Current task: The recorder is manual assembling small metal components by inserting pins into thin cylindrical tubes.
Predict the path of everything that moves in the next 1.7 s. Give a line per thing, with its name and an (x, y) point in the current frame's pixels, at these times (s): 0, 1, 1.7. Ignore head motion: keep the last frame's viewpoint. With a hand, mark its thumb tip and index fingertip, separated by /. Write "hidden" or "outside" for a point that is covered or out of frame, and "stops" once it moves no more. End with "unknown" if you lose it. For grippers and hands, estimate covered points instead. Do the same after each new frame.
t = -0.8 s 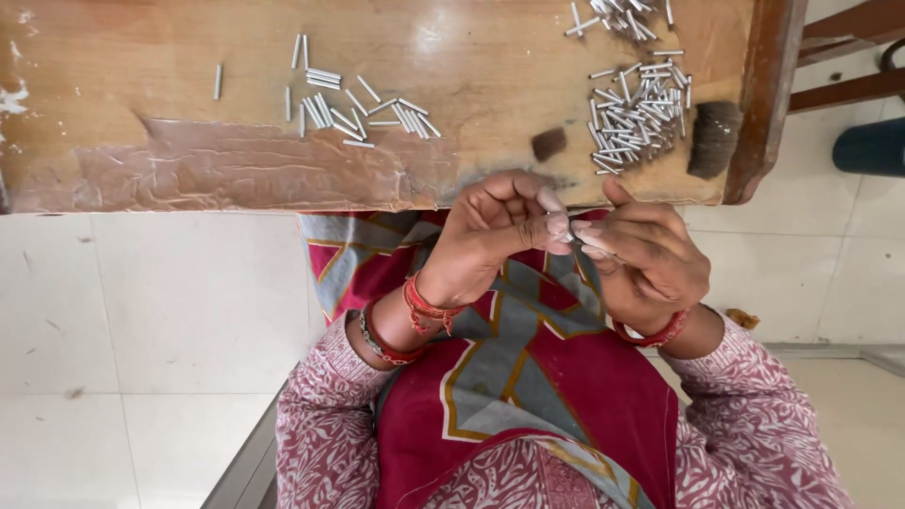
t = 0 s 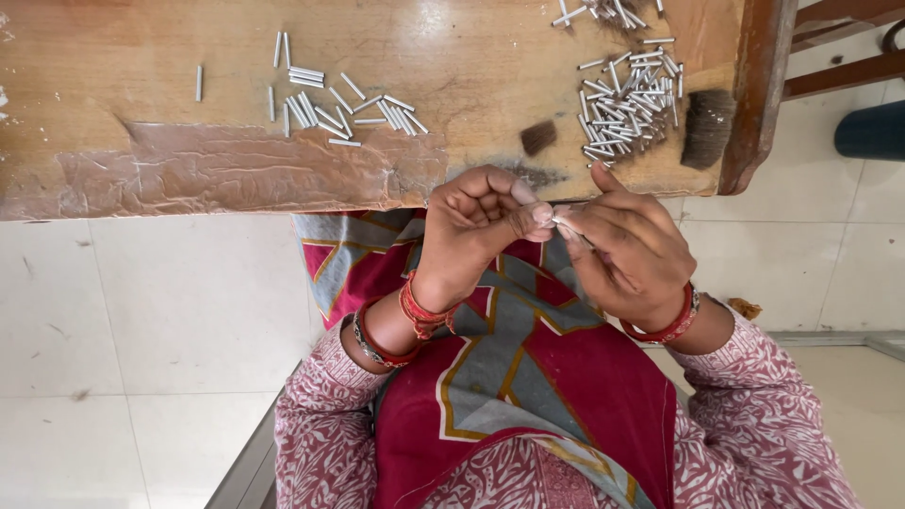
left hand: (536, 213)/(533, 201) (542, 221)/(537, 211) (544, 228)/(542, 221)

